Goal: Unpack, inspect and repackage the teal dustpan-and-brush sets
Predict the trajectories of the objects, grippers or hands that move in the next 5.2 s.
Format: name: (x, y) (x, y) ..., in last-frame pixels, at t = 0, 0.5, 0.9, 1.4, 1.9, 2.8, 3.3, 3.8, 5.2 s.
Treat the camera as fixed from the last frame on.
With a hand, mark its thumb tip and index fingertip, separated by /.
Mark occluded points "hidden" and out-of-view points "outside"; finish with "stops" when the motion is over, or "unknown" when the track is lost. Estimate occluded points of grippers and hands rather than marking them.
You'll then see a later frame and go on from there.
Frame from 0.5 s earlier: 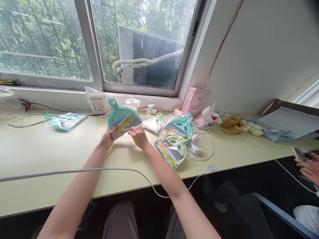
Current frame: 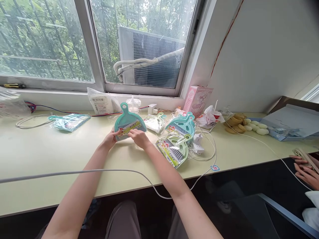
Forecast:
teal dustpan: (129, 123) (119, 119) (123, 118) (127, 126) (131, 124) (126, 123) (134, 125) (106, 134) (110, 135)
teal hand brush: (130, 125) (120, 121) (124, 120) (128, 127) (131, 125) (126, 125) (136, 124) (143, 126) (135, 149)
clear plastic packaging bag: (129, 124) (119, 120) (123, 119) (126, 127) (79, 128) (65, 135) stops
colourful paper label strip: (129, 128) (119, 124) (125, 126) (127, 133) (131, 129) (136, 145) stops
left hand: (122, 130)/(121, 124) (113, 126)/(113, 121) (117, 126)/(119, 123) (112, 125)/(121, 127) (70, 132)/(81, 132) (120, 128)/(119, 122) (128, 132)/(126, 123) (95, 128)/(92, 127) (99, 136)/(98, 136)
right hand: (133, 135)/(130, 136) (129, 129)/(131, 136) (136, 124)/(138, 124) (135, 129)/(139, 126) (138, 129)/(141, 126) (133, 130)/(134, 121) (131, 128)/(136, 120) (148, 118)/(145, 120) (136, 141)/(137, 139)

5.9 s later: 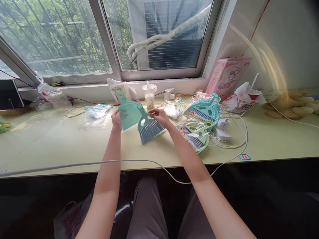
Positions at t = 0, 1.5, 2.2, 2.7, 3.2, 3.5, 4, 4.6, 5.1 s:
teal dustpan: (130, 113) (130, 109) (135, 115) (135, 115) (145, 113) (149, 113) (151, 113) (150, 114) (148, 116)
teal hand brush: (149, 127) (132, 111) (137, 117) (137, 117) (146, 115) (151, 114) (152, 114) (152, 114) (150, 117)
clear plastic packaging bag: (96, 120) (96, 120) (96, 120) (96, 120) (96, 120) (96, 120) (96, 120) (101, 122) (130, 118)
colourful paper label strip: (152, 129) (152, 129) (157, 130) (157, 133) (151, 117) (153, 117) (152, 117) (155, 117) (155, 118)
left hand: (122, 108)/(123, 110) (127, 112)/(125, 111) (132, 117)/(130, 113) (133, 118)/(130, 113) (141, 117)/(139, 112) (150, 119)/(143, 111) (148, 119)/(142, 109) (124, 121)/(119, 118) (129, 123)/(132, 123)
right hand: (148, 116)/(147, 114) (155, 123)/(155, 121) (155, 128)/(152, 122) (151, 134)/(151, 127) (151, 111)/(154, 113) (151, 114)/(155, 114) stops

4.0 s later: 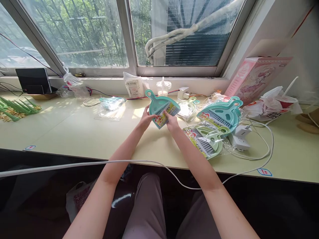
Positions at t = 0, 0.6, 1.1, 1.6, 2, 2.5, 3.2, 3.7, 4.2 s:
teal dustpan: (162, 110) (161, 111) (159, 113) (158, 115) (161, 118) (162, 116) (162, 113) (162, 108) (165, 104)
teal hand brush: (163, 111) (163, 111) (162, 114) (161, 115) (163, 118) (164, 117) (164, 114) (164, 109) (166, 106)
clear plastic packaging bag: (110, 112) (114, 113) (142, 112) (144, 112) (143, 111) (147, 105) (153, 107) (160, 103) (165, 101)
left hand: (159, 116)/(154, 105) (135, 115)/(131, 112) (139, 117)/(142, 118) (147, 120)/(146, 116) (140, 116)/(141, 117) (146, 110)/(148, 110) (155, 113)/(158, 113) (144, 102)/(146, 103) (162, 112)/(157, 108)
right hand: (164, 110)/(166, 109) (165, 110)/(168, 109) (164, 111)/(166, 109) (162, 114)/(165, 112) (164, 117)/(166, 114) (165, 114)/(168, 113) (162, 112)/(165, 111) (166, 109)/(168, 108) (169, 107)/(169, 106)

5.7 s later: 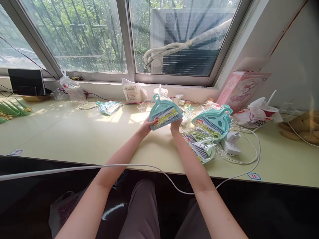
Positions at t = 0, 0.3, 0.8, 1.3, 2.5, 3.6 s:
teal dustpan: (164, 113) (161, 113) (161, 113) (162, 114) (158, 114) (158, 110)
teal hand brush: (164, 115) (162, 115) (162, 115) (163, 116) (159, 116) (159, 112)
colourful paper label strip: (164, 118) (160, 115) (160, 116) (161, 116) (157, 115) (158, 116)
left hand: (158, 121)/(157, 116) (155, 119)/(154, 115) (155, 119)/(153, 115) (155, 120)/(154, 115) (150, 118)/(151, 114) (153, 119)/(149, 110)
right hand: (173, 112)/(174, 108) (171, 113)/(170, 107) (172, 113)/(171, 110) (175, 115)/(172, 112) (174, 116)/(169, 114) (157, 116)/(159, 118)

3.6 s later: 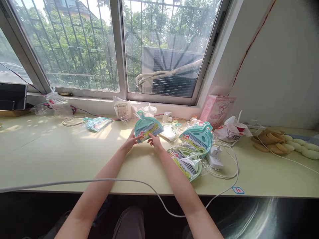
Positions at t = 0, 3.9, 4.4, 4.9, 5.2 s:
teal dustpan: (148, 127) (127, 151) (133, 137) (133, 133) (149, 125)
teal hand brush: (149, 129) (131, 151) (134, 138) (134, 135) (150, 127)
clear plastic packaging bag: (148, 126) (124, 152) (131, 135) (133, 132) (149, 125)
colourful paper label strip: (148, 133) (139, 146) (143, 138) (142, 136) (153, 133)
right hand: (147, 133)/(149, 135) (138, 147)/(138, 145) (140, 138)/(142, 136) (141, 136)/(144, 137) (152, 132)/(156, 133)

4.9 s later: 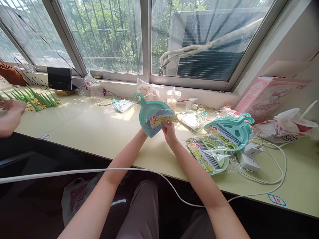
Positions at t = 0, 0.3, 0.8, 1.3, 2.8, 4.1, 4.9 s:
teal dustpan: (155, 116) (171, 109) (170, 111) (175, 116) (170, 110) (170, 114) (168, 114)
teal hand brush: (156, 118) (172, 111) (171, 112) (175, 118) (170, 112) (171, 115) (168, 116)
clear plastic packaging bag: (155, 114) (171, 109) (170, 109) (175, 116) (170, 110) (170, 114) (168, 114)
colourful paper label strip: (163, 119) (174, 118) (172, 121) (176, 123) (170, 116) (170, 119) (168, 118)
right hand: (162, 120)/(165, 121) (174, 116)/(177, 119) (181, 117)/(178, 119) (184, 120)/(183, 124) (172, 117)/(174, 118) (172, 120)/(175, 121) (173, 118)/(173, 120)

